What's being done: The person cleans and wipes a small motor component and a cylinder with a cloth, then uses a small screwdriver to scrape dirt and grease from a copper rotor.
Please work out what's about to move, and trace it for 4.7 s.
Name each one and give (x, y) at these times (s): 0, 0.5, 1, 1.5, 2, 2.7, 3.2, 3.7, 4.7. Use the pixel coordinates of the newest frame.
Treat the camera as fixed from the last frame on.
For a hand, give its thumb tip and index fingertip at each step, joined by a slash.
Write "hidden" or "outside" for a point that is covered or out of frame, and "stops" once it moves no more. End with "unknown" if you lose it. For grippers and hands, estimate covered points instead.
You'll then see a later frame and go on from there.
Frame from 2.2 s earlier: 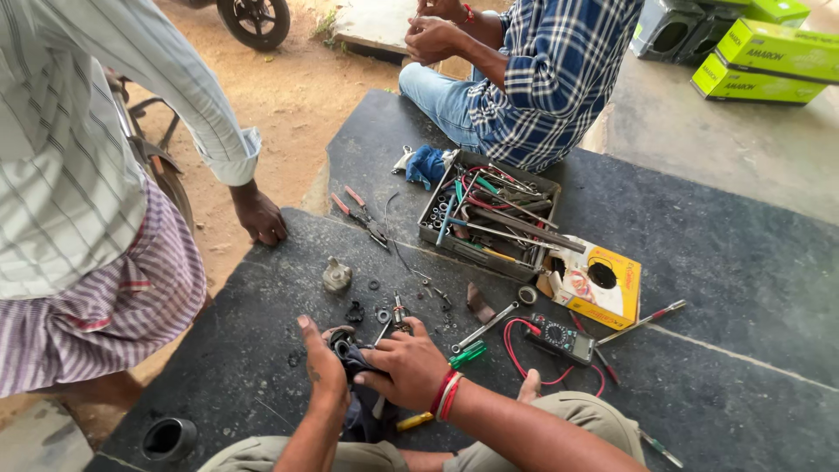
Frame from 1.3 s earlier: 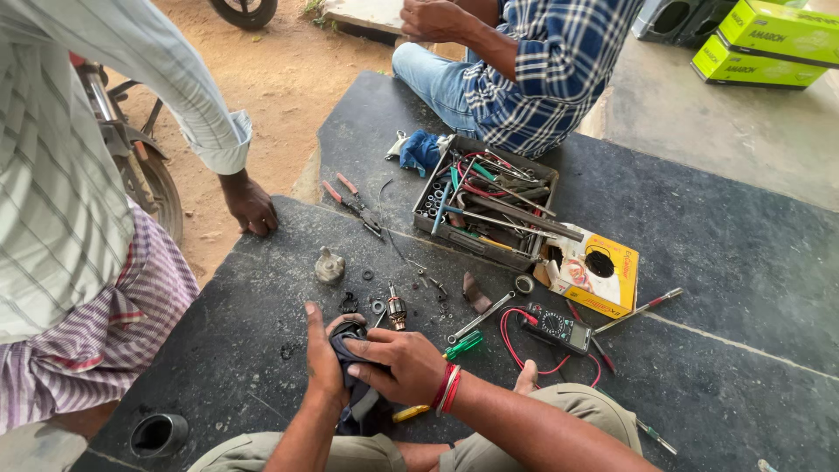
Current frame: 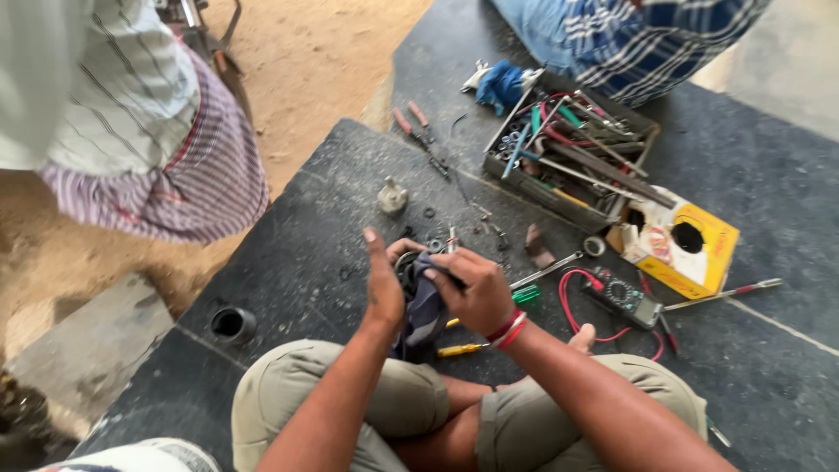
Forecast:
dark blue-grey cloth: (422, 304) (416, 304) (423, 282) (451, 297) (441, 300) (413, 316) (431, 297) (460, 295) (425, 318)
round metal motor end cap: (408, 266) (409, 263) (410, 262) hidden hidden (393, 264) (399, 267) (424, 232) (327, 226)
left hand: (366, 233)/(423, 254) (357, 228)/(425, 248) (364, 226)/(422, 246) (426, 241)/(429, 231) (389, 234)/(416, 242) (355, 232)/(403, 248) (348, 232)/(407, 242) (437, 243)/(430, 207) (332, 226)/(319, 221)
right hand: (428, 272)/(430, 258) (426, 286)/(424, 271) (434, 285)/(432, 254) (450, 277)/(450, 253) (436, 303)/(426, 275) (416, 318)/(409, 290) (449, 272)/(435, 274) (478, 282)/(468, 259) (451, 358)/(416, 320)

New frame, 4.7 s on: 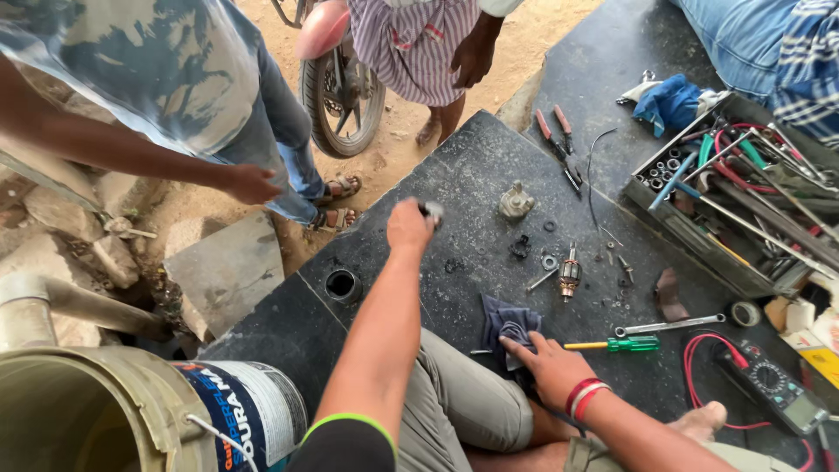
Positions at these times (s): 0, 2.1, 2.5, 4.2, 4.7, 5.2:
dark blue-grey cloth: (511, 330) (423, 174) (392, 201) (357, 195) (275, 174) (297, 251)
round metal motor end cap: (430, 214) hidden (560, 255) hidden hidden hidden
left hand: (435, 214)/(424, 206) (519, 270)/(551, 257) (539, 268)/(560, 261) unknown
right hand: (531, 380)/(502, 330) (414, 190)/(433, 180) (400, 189)/(416, 193) (381, 199)/(384, 177) (331, 182)/(324, 159) (317, 240)/(315, 230)

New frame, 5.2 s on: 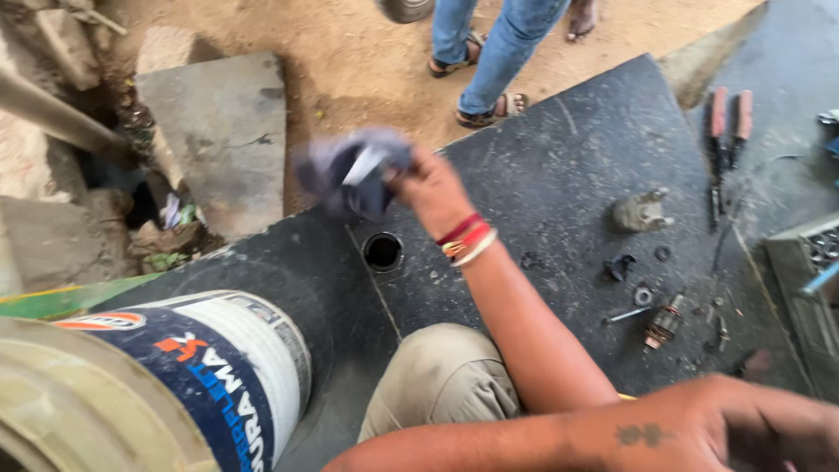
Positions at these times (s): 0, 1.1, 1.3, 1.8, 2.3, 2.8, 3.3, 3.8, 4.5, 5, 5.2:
dark blue-grey cloth: (354, 173) outside outside outside (757, 458) (744, 450) (749, 457) (734, 433) (398, 214) (301, 122) (254, 166)
hollow metal cylinder housing: (383, 250) (383, 250) (383, 250) (388, 253) (384, 176) (367, 146) (404, 197) (489, 278) (468, 250) stops
left hand: outside (565, 325)/(555, 301) (568, 304)/(554, 279) (392, 257)/(377, 207) (395, 192)/(369, 153) (359, 128)/(352, 126) (424, 205)/(385, 157) (524, 304)/(529, 226) (416, 254)/(420, 206) (352, 201)/(326, 164) (312, 178)/(280, 173)
right hand: (386, 171)/(385, 155) outside/(775, 454) outside/(795, 459) outside/(791, 440) (775, 458)/(784, 427) (765, 454)/(780, 417) (771, 459)/(783, 438) (763, 445)/(776, 407) (782, 453)/(770, 409) (772, 464)/(774, 420) (778, 471)/(780, 429)

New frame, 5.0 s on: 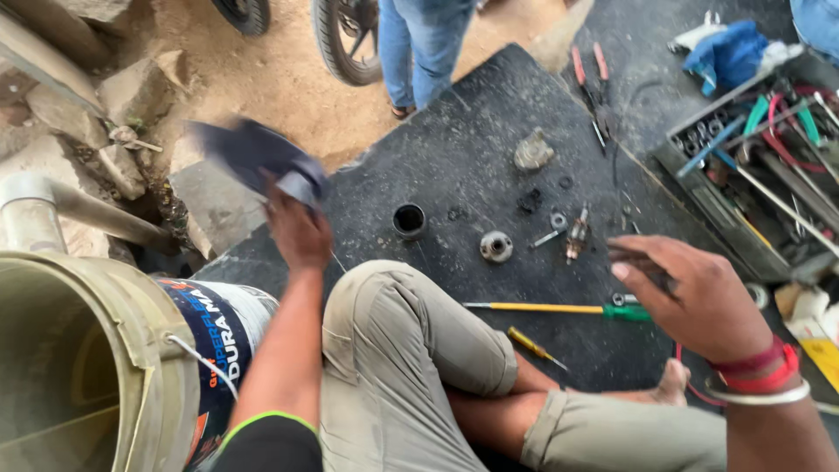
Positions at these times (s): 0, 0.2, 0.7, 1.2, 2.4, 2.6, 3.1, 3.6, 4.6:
dark blue-grey cloth: (260, 160) (242, 210) (577, 283) (713, 325) (606, 340) (583, 324) (591, 320) (596, 316) (621, 298)
hollow metal cylinder housing: (409, 220) (409, 220) (409, 220) hidden (561, 224) (554, 225) (584, 231) (588, 227) (564, 216)
left hand: (315, 212)/(285, 186) (288, 208)/(265, 212) (561, 208)/(571, 206) (511, 258)/(511, 227) (521, 210)/(566, 226) (512, 205)/(561, 219) (548, 216)/(585, 227) (552, 218)/(584, 224) (510, 198)/(569, 214)
right hand: (619, 273)/(617, 243) (622, 276)/(621, 247) (617, 279)/(627, 218) (790, 294)/(773, 306) (592, 337)/(602, 278) (577, 326)/(596, 269) (581, 325)/(583, 274) (612, 304)/(588, 277) (681, 279)/(650, 258)

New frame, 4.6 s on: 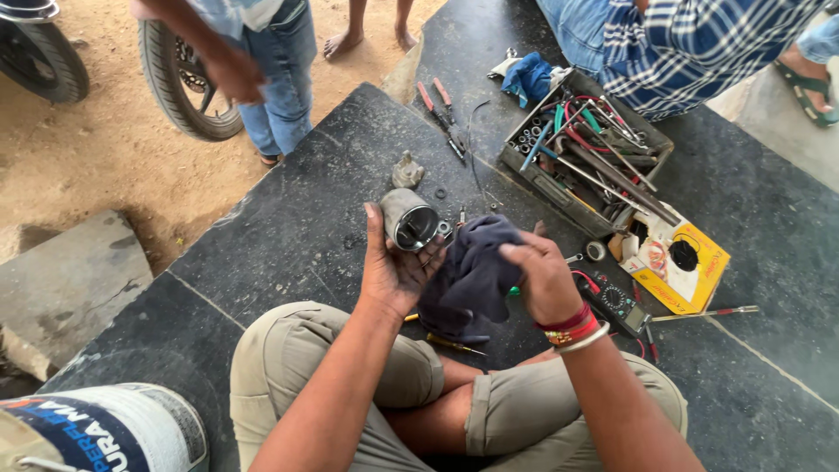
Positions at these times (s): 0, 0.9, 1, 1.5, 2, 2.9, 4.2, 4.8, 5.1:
dark blue-grey cloth: (469, 275) (402, 300) (395, 296) (365, 257) (380, 256) (389, 279) (379, 253) (380, 250) (386, 248)
hollow metal cylinder housing: (409, 219) (343, 200) (339, 200) (284, 194) (296, 186) (372, 197) (369, 197) (346, 189) (350, 189)
left hand: (363, 213)/(421, 217) (308, 193)/(359, 195) (306, 192)/(352, 192) (244, 197)/(301, 187) (254, 189)/(307, 173) (351, 193)/(391, 192) (337, 193)/(387, 189) (316, 191)/(360, 182) (320, 188)/(372, 191)
right hand: (504, 248)/(482, 237) (364, 258)/(359, 229) (351, 247)/(345, 225) (360, 226)/(346, 210) (404, 215)/(383, 225) (373, 251)/(367, 238) (400, 243)/(364, 219) (404, 210)/(398, 191) (398, 215)/(406, 205)

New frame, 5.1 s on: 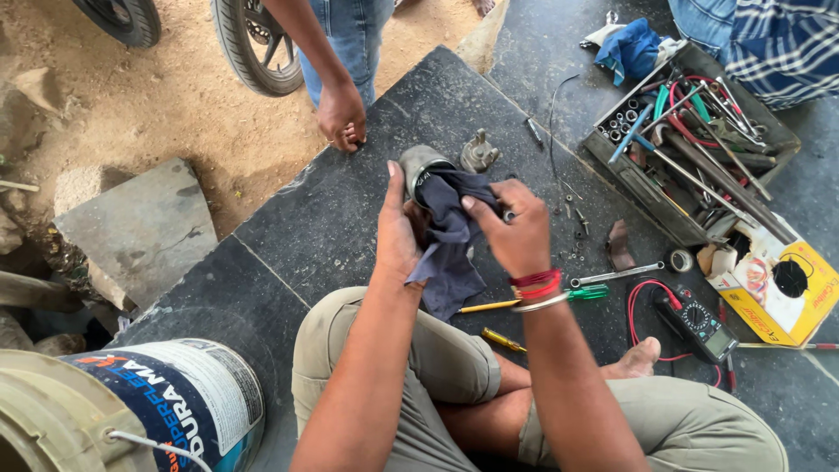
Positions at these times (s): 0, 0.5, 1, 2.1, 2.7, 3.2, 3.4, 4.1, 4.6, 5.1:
dark blue-grey cloth: (452, 236) (511, 196) (469, 270) (476, 225) (431, 221) (425, 213) (447, 215) (457, 232) (465, 237) (501, 217)
hollow metal cylinder housing: (425, 170) (405, 174) (469, 191) (403, 184) (423, 200) (410, 195) (424, 198) (414, 179) (425, 176) (472, 212)
left hand: (389, 164)/(443, 171) (365, 167)/(433, 164) (437, 182)/(478, 181) (365, 167)/(412, 160) (450, 198)/(434, 212) (397, 176)/(421, 186) (398, 172)/(418, 178) (384, 160)/(425, 166) (411, 171)/(435, 157) (479, 223)/(470, 182)
right hand: (469, 201)/(479, 191) (560, 177)/(539, 172) (478, 220)/(450, 198) (535, 195)/(501, 184) (425, 251)/(428, 248) (423, 255)/(425, 238) (438, 248)/(441, 237) (476, 216)/(468, 208) (484, 209)/(472, 210) (521, 194)/(503, 191)

